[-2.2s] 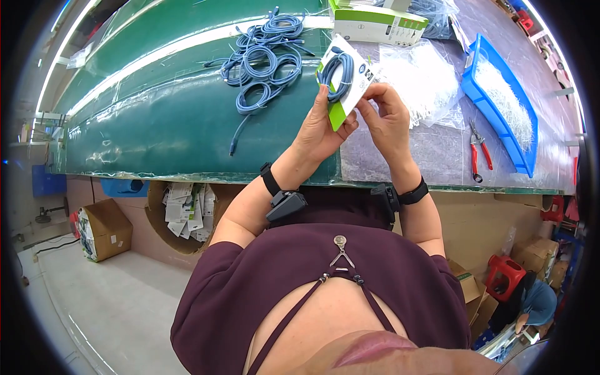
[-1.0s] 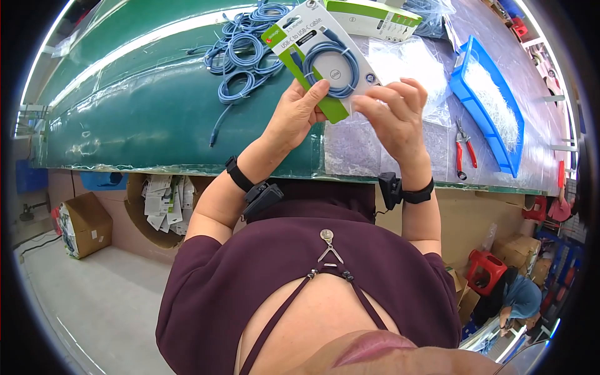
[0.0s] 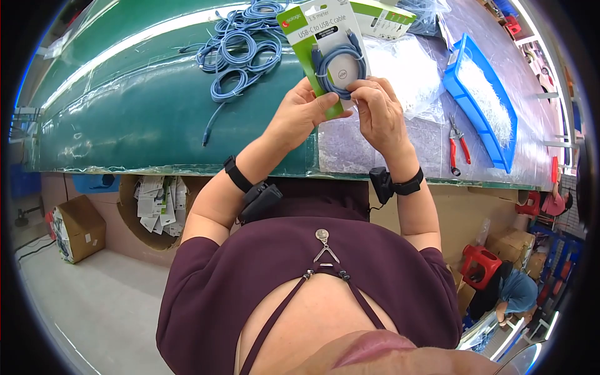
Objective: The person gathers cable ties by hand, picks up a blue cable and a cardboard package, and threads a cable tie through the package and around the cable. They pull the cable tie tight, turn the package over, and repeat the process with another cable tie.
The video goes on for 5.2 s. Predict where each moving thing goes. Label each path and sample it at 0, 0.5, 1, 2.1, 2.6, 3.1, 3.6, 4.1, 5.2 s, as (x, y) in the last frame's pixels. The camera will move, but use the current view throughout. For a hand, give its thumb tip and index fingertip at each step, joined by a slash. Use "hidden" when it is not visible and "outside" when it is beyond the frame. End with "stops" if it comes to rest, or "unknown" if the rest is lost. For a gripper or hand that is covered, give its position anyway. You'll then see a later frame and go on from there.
green and white cardboard package: (328, 54) (387, 134) (386, 162) (390, 161) (330, 33) (333, 36) (349, 53) (396, 127) (316, 38)
white cable tie: hidden hidden hidden hidden (370, 92) (353, 78) (353, 84) hidden (346, 82)
left hand: (334, 95)/(339, 76) (342, 112)/(360, 98) (357, 124)/(375, 111) (355, 125)/(373, 112) (337, 91)/(338, 77) (333, 88)/(332, 71) (333, 95)/(331, 79) (342, 107)/(354, 88) (325, 92)/(328, 76)
right hand: (356, 96)/(355, 92) (372, 140)/(363, 109) (393, 135)/(370, 113) (402, 133)/(387, 107) (386, 95)/(397, 79) (365, 90)/(364, 81) (362, 92)/(363, 84) (353, 112)/(363, 95) (357, 94)/(357, 86)

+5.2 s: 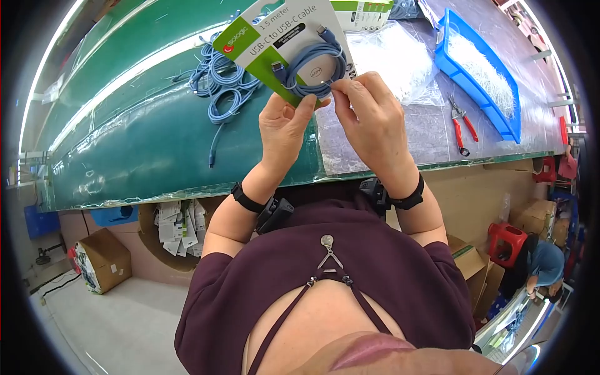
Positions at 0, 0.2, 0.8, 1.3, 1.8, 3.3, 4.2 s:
green and white cardboard package: (291, 47) (293, 47) (383, 123) (387, 132) (382, 159) (292, 49) (319, 48)
white cable tie: (327, 84) (327, 85) hidden hidden (396, 95) (331, 82) (323, 84)
left hand: (310, 98)/(310, 82) (312, 98)/(309, 82) (326, 114)/(328, 93) (332, 121)/(337, 102) (331, 134)/(344, 127) (304, 90)/(304, 73) (312, 100)/(305, 82)
right hand: (341, 94)/(338, 86) (340, 94)/(338, 85) (338, 120)/(342, 96) (368, 117)/(341, 101) (390, 106)/(386, 83) (347, 96)/(342, 83) (337, 97)/(329, 87)

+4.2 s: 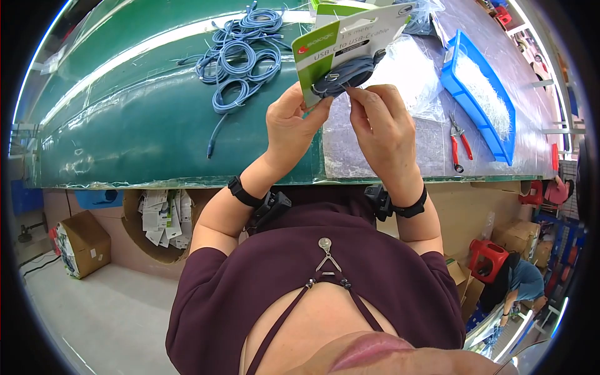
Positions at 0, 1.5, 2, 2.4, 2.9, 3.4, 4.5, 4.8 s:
green and white cardboard package: (345, 52) (404, 133) (336, 73) (335, 76) (319, 70) (303, 68) (316, 86) (317, 82)
coiled blue cable: (347, 75) hidden (341, 96) (339, 94) (323, 84) (309, 80) (318, 100) (320, 96)
white cable tie: (346, 87) (339, 68) (347, 126) (346, 125) (333, 109) (320, 104) (323, 118) (324, 115)
left hand: (330, 102)/(327, 82) (342, 125)/(349, 108) (321, 117)/(331, 97) (322, 117)/(334, 96) (303, 103)/(316, 92) (295, 103)/(304, 89) (297, 104)/(310, 103) (295, 101)/(310, 97)
right hand: (356, 102)/(352, 91) (389, 128)/(373, 104) (352, 116)/(358, 86) (356, 103)/(356, 75) (336, 111)/(333, 96) (339, 80)/(339, 66) (333, 88)/(320, 70) (348, 66)/(342, 54)

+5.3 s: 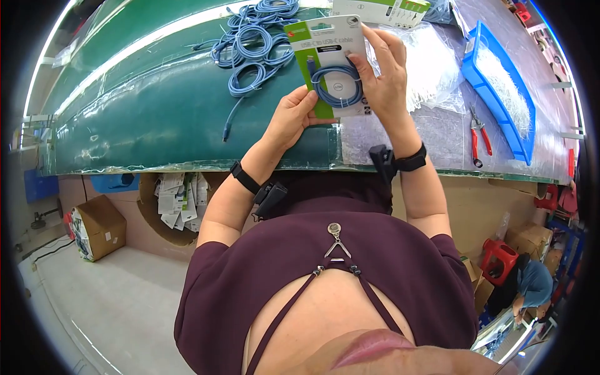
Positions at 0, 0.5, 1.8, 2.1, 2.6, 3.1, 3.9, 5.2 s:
green and white cardboard package: (332, 67) (340, 77) (333, 82) (331, 74) (331, 78) (327, 77) (334, 83) (321, 86)
coiled blue cable: (337, 85) (345, 90) (331, 96) (338, 92) (337, 96) (335, 97) (339, 98) (329, 103)
white cable tie: (343, 103) (348, 109) (333, 117) hidden hidden hidden hidden hidden
left hand: (314, 90)/(329, 87) (324, 102)/(331, 99) (312, 85)/(323, 90) (317, 86)/(314, 78) (345, 99)/(338, 68) (337, 102)/(331, 71) (336, 104)/(325, 86) (292, 71)/(316, 71)
right hand: (360, 46)/(367, 27) (338, 64)/(329, 57) (381, 56)/(381, 45) (351, 94)/(355, 80) (349, 104)/(355, 86) (345, 108)/(352, 92) (355, 100)/(358, 73) (335, 97)/(341, 71)

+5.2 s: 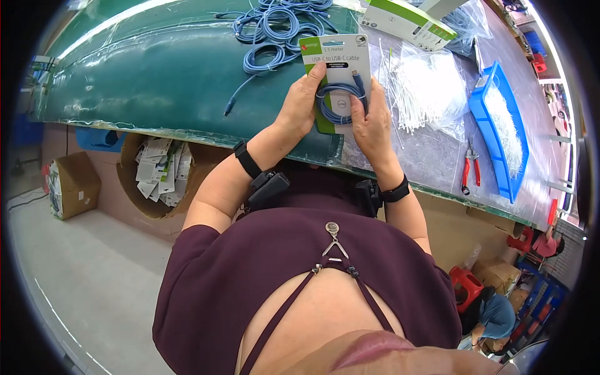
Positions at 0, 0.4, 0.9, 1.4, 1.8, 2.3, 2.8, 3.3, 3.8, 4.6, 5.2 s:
green and white cardboard package: (337, 82) (339, 86) (342, 80) (286, 59) (133, 85) (141, 42) stops
coiled blue cable: (341, 101) (342, 103) (343, 99) (293, 71) (132, 86) (140, 41) stops
green and white cardboard package: (407, 23) (407, 23) (407, 23) (407, 23) (407, 23) (407, 23) (407, 23) (401, 12) (395, 1) (358, 107) (366, 96)
coiled blue cable: (247, 27) (247, 27) (247, 27) (247, 27) (247, 27) (247, 27) (247, 27) (238, 33) outside (334, 42) (357, 76)
left hand: (318, 59)/(340, 67) (315, 64)/(337, 68) (330, 92)/(321, 88) (269, 87)/(269, 82) (131, 99)/(131, 96) (277, 68)/(279, 49) (245, 81)/(250, 67) (229, 42)/(226, 18) (214, 6)/outside (323, 35)/(326, 28) (332, 79)/(327, 47)
right hand: (353, 96)/(365, 73) (355, 94)/(367, 75) (353, 91)/(364, 72) (355, 83)/(363, 64) (366, 100)/(368, 81) (402, 115)/(403, 99) (411, 47)/(416, 37) (413, 5)/outside outside (367, 83)/(364, 70) (377, 76)/(373, 69)

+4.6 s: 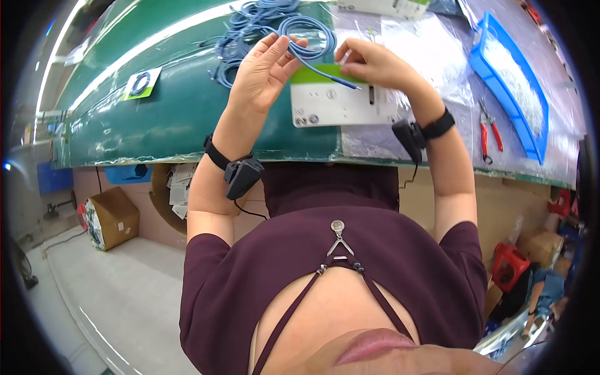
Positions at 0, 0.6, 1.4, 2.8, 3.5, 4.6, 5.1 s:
green and white cardboard package: (345, 96) (351, 84) (339, 82) (326, 69) (323, 79) (324, 75) (337, 84)
coiled blue cable: (307, 39) (343, 65) (352, 79) (347, 64) (339, 81) (324, 76) (326, 78)
left hand: (279, 39)/(284, 31) (304, 76)/(293, 48) (336, 96)/(336, 92) (326, 73)/(329, 67) (332, 90)/(327, 76) (318, 87)/(316, 71) (326, 88)/(328, 76)
right hand: (344, 69)/(338, 58) (354, 60)/(350, 54) (351, 60)/(352, 15) (338, 92)/(351, 51) (344, 99)/(324, 56) (333, 93)/(314, 60) (346, 97)/(336, 77)

